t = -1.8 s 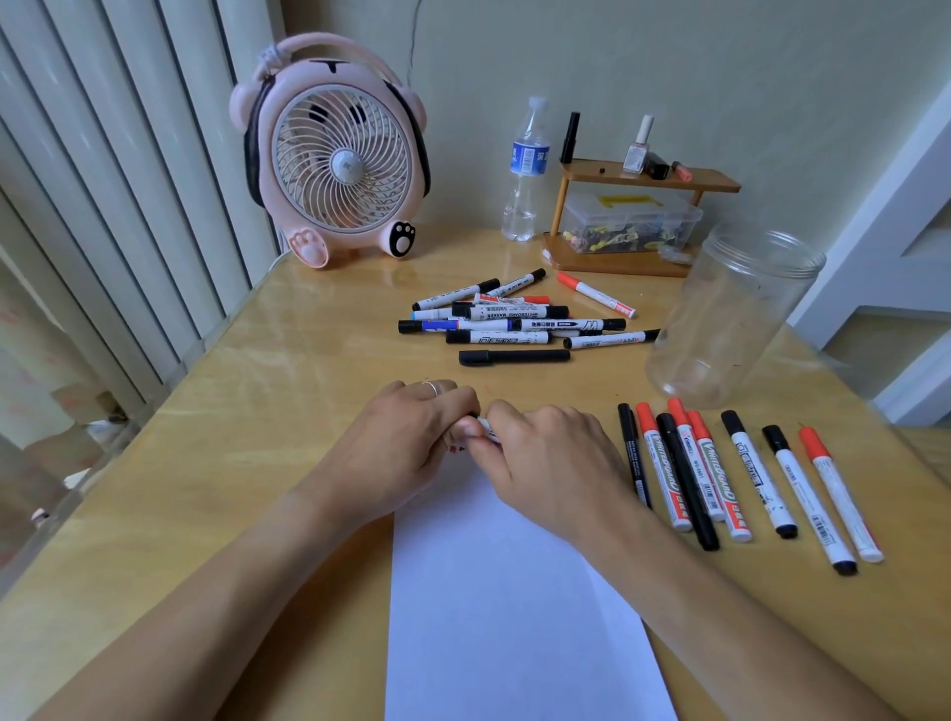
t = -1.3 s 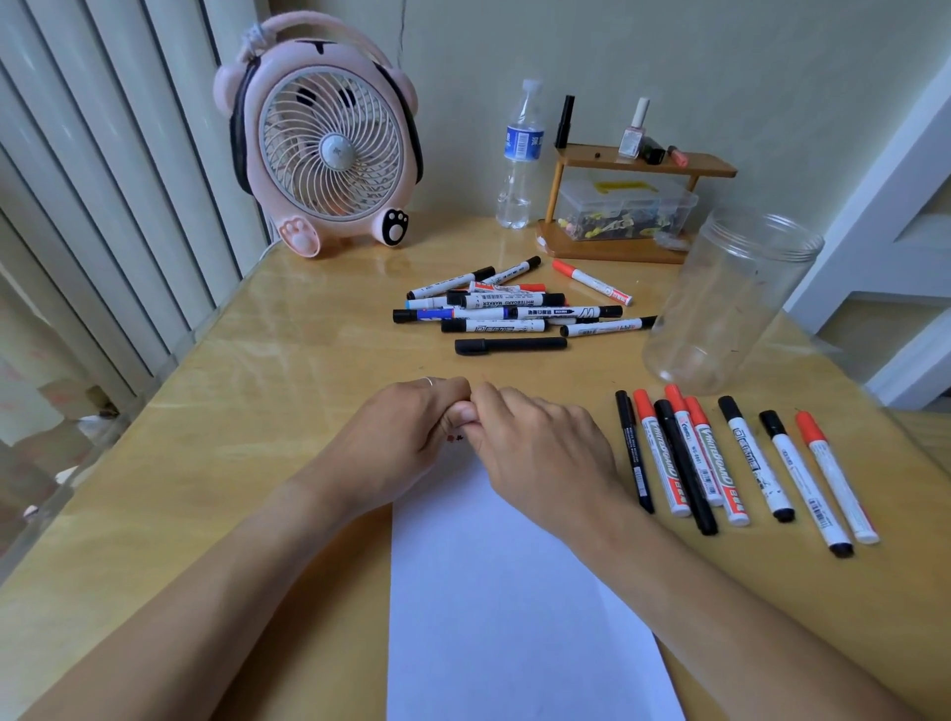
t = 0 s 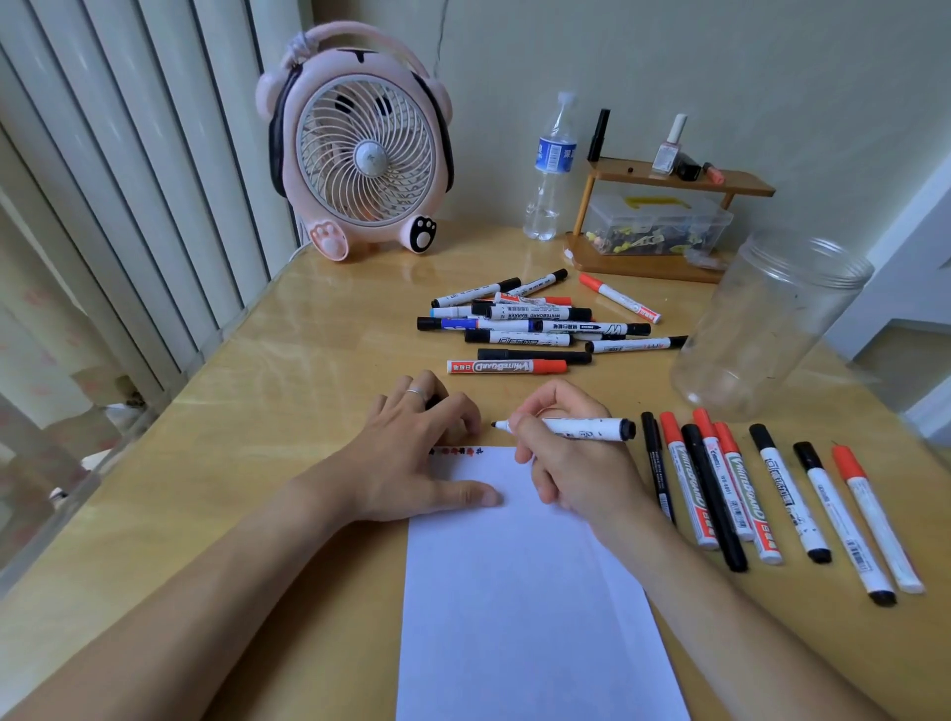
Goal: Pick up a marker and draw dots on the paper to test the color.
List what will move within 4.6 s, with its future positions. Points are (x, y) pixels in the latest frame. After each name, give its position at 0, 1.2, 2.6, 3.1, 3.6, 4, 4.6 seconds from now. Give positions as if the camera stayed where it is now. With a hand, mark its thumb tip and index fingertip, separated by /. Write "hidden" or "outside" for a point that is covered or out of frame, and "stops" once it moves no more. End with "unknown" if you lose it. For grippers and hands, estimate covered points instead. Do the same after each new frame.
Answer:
white marker with black end: (566, 428) (547, 433) (559, 433) (560, 426) (546, 414) (533, 427) (528, 432)
short black marker cap: (432, 401) (445, 413) (442, 407) (461, 413) (474, 411) (470, 417) (468, 421)
left hand: (498, 498)/(478, 435) (493, 497)/(494, 408) (449, 413)/(465, 390) (456, 420)/(484, 369) (478, 415)/(492, 393) (464, 407)/(458, 427) (463, 416)/(457, 431)
right hand: (518, 419)/(527, 422) (512, 427)/(528, 445) (525, 428)/(539, 446) (512, 414)/(514, 416) (564, 396)/(505, 396) (520, 441)/(524, 420) (506, 432)/(508, 427)

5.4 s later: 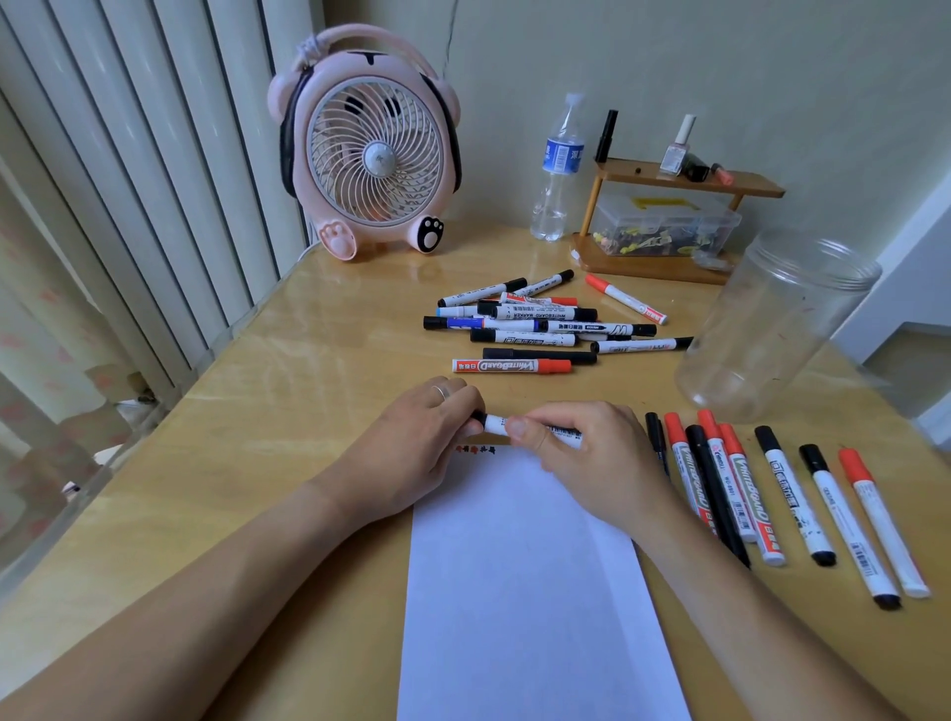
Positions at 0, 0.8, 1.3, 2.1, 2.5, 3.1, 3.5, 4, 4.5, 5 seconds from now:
white marker with black end: (544, 433) (633, 428) (629, 430) (621, 435) stops
short black marker cap: (478, 421) (626, 409) stops
red and white marker: (511, 364) (515, 365) (509, 380) (512, 399) (498, 422) (525, 425) (534, 398) (579, 404) (572, 415) (573, 423)
red marker cap: (554, 366) (558, 365) (555, 381) (475, 381) (481, 411) (477, 399) (456, 401) (442, 378) stops
left hand: (475, 412)/(466, 426) (441, 398)/(458, 377) (456, 392)/(469, 363) (476, 404)/(483, 363) (482, 407)/(466, 428) (477, 388)/(464, 409) (460, 407)/(472, 383) (490, 477)/(462, 367) (490, 463)/(454, 407) (487, 484)/(483, 393)
right hand: (512, 416)/(519, 445) (625, 430)/(644, 422) (573, 397)/(592, 407) (522, 416)/(533, 432) (490, 432)/(492, 423) (493, 425)/(543, 439) (542, 390)/(518, 367) (523, 402)/(522, 400) (525, 407)/(517, 415) (518, 417)/(535, 424)

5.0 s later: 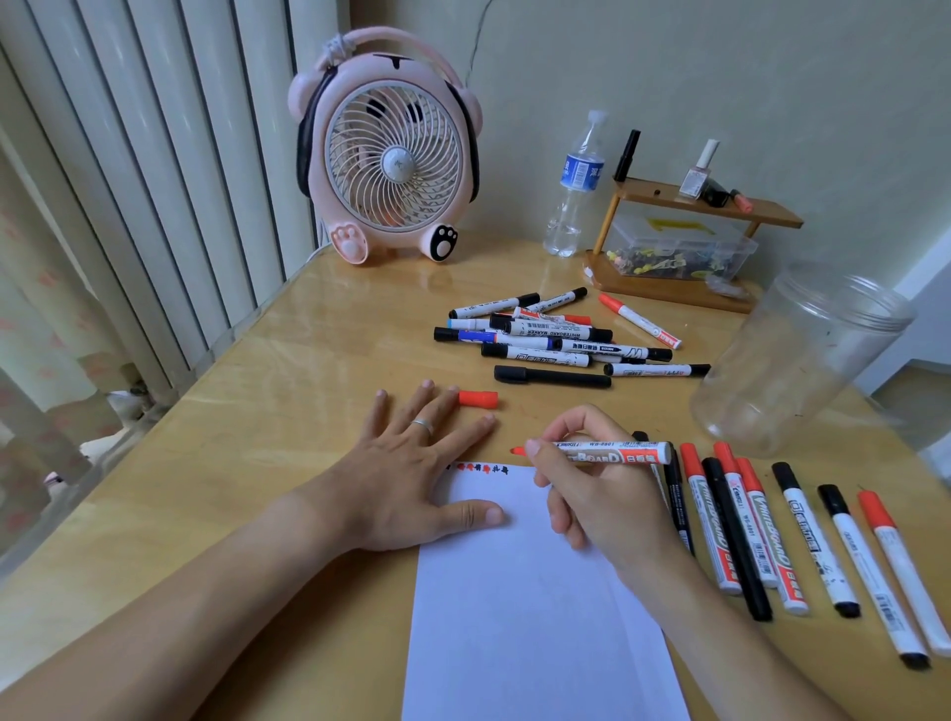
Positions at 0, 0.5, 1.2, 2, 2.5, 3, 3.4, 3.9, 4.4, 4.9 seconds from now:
red and white marker: (593, 452) (585, 453) (583, 457) (588, 456) (597, 455) (600, 454) (575, 444) (575, 477) (586, 477) (625, 508)
red marker cap: (478, 398) (478, 398) (478, 398) (478, 398) (487, 403) (505, 435) (510, 432) (512, 458) (517, 453) (604, 443)
left hand: (497, 511)/(495, 412) (498, 511)/(503, 417) (497, 510)/(503, 419) (503, 501)/(504, 420) (466, 416)/(485, 385) (477, 428)/(495, 420) (480, 430)/(508, 410) (500, 447)/(488, 457) (499, 435)/(491, 450) (495, 445)/(502, 393)
right hand: (532, 441)/(550, 450) (535, 451)/(556, 465) (532, 455)/(550, 467) (538, 457)/(557, 468) (533, 442)/(548, 450) (550, 431)/(542, 430) (578, 413)/(539, 420) (530, 473)/(544, 466) (530, 457)/(545, 468) (582, 459)/(605, 446)

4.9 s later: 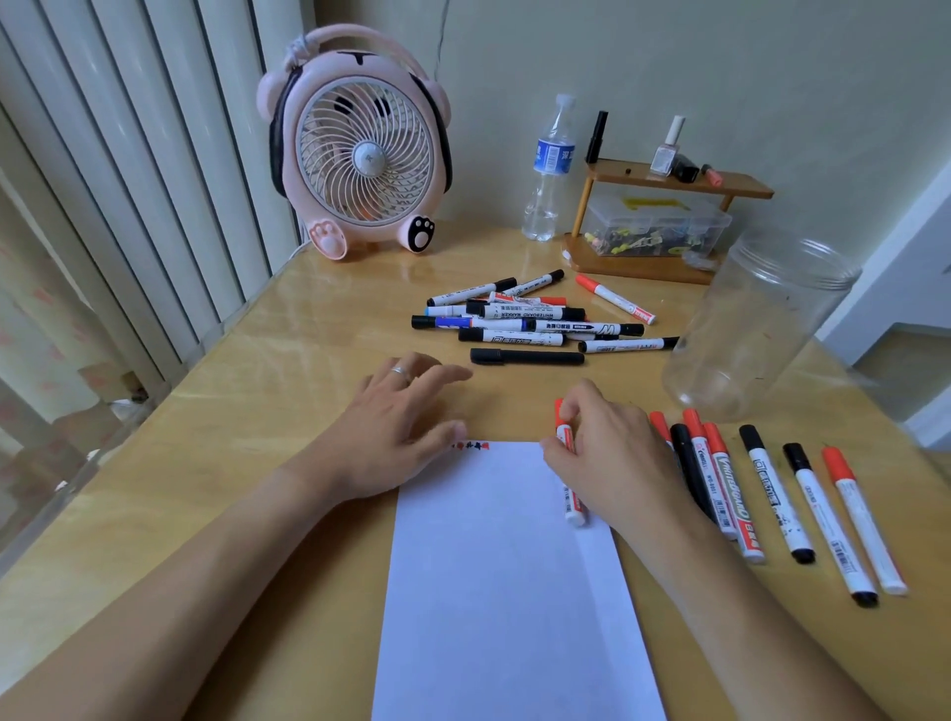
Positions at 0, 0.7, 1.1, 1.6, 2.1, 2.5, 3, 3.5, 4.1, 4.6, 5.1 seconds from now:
red and white marker: (569, 464) (605, 450) (626, 443) stops
red marker cap: (562, 410) (599, 415) (619, 418) stops
all-black marker: (528, 357) (528, 357) (507, 360) (478, 416) (489, 429) (508, 401) (547, 384) (563, 417) (551, 409) stops
black marker cap with clip: (487, 355) (487, 355) (488, 360) (455, 404) (444, 395) (436, 388) (448, 389) (436, 377) stops
left hand: (465, 420)/(473, 372) (473, 508)/(479, 440) (429, 410)/(439, 401) (461, 400)/(463, 421) (470, 403)/(457, 433) (438, 381)/(432, 396) (456, 432)/(444, 406) (485, 465)/(480, 415) (484, 468)/(485, 427) (477, 468)/(487, 415) (479, 467)/(490, 414)
right hand: (552, 430)/(573, 417) (578, 394)/(573, 388) (527, 362)/(511, 348) (477, 422)/(486, 425) (463, 431)/(509, 443) (507, 406)/(523, 423) (542, 412)/(523, 370) (519, 408)/(528, 409) (509, 416)/(521, 426) stops

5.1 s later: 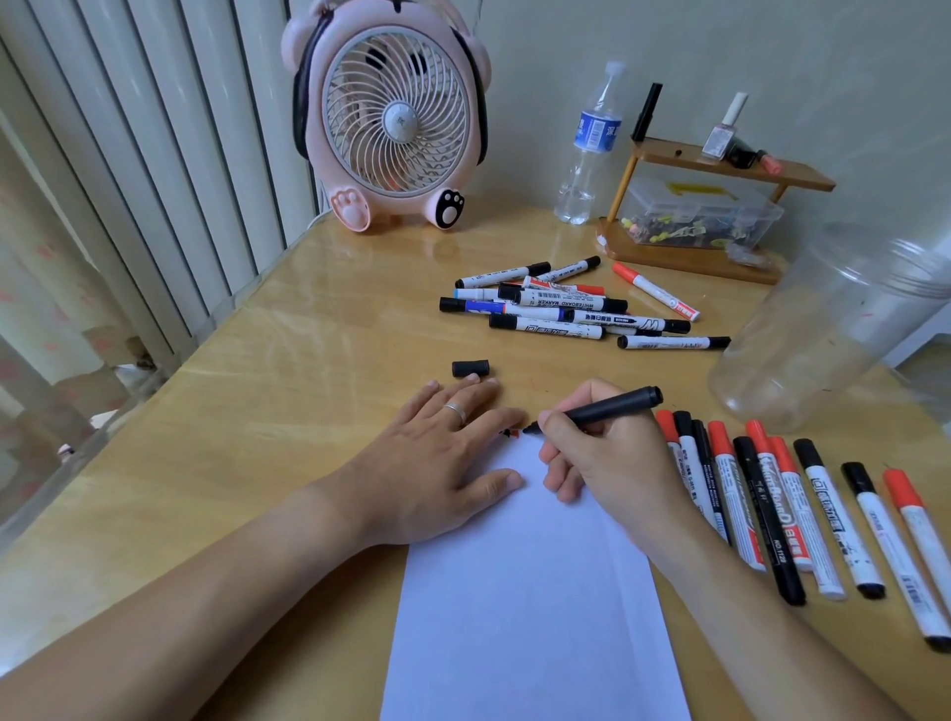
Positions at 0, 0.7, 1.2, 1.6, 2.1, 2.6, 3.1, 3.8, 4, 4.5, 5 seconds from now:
all-black marker: (596, 410) (603, 408) (600, 406) (560, 404) (550, 422) (560, 430) (554, 431) (819, 507) outside outside hidden
black marker cap with clip: (471, 367) (474, 368) (485, 379) (495, 390) (491, 409) (505, 417) (505, 418) (771, 478) outside outside hidden
left hand: (517, 471)/(526, 411) (474, 377)/(477, 341) (478, 391)/(497, 373) (494, 400)/(508, 379) (505, 416)/(503, 409) (509, 410)/(498, 422) (509, 417)/(502, 425) (657, 521)/(712, 484) outside outside outside
right hand: (548, 415)/(561, 427) (551, 410)/(563, 422) (564, 394)/(561, 389) (538, 411)/(543, 399) (555, 418)/(543, 414) (541, 430)/(543, 434) (537, 432)/(541, 429) (816, 501)/(840, 518) outside outside outside

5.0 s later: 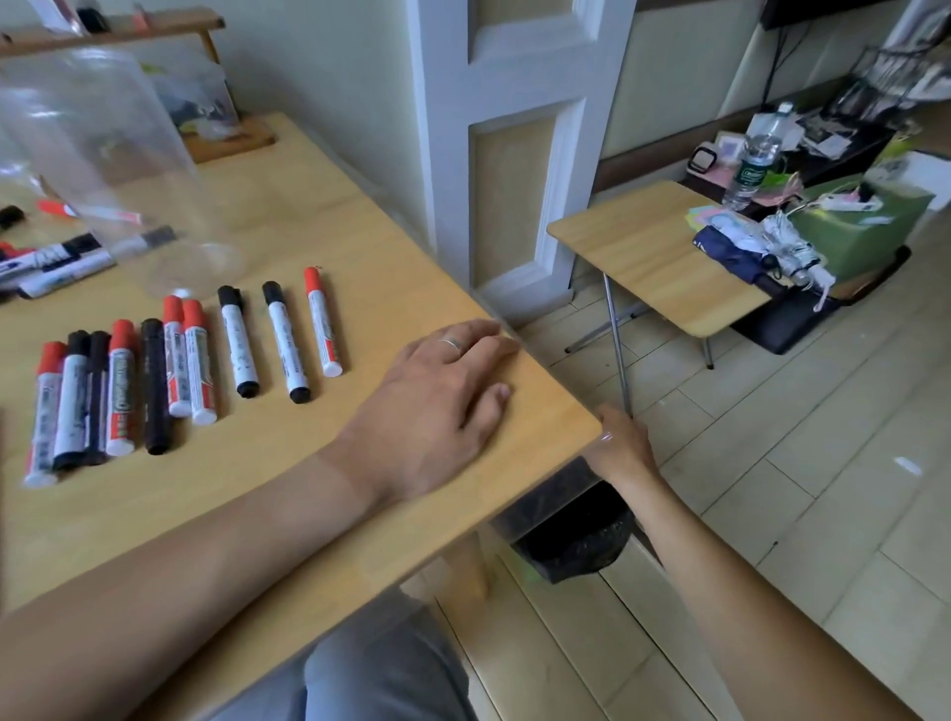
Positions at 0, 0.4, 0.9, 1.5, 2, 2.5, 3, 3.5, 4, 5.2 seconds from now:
left hand: (500, 386)/(511, 348) (435, 391)/(470, 359) outside outside outside outside outside outside outside outside
right hand: (582, 434)/(588, 419) (590, 321)/(576, 329) outside outside outside outside outside outside outside outside

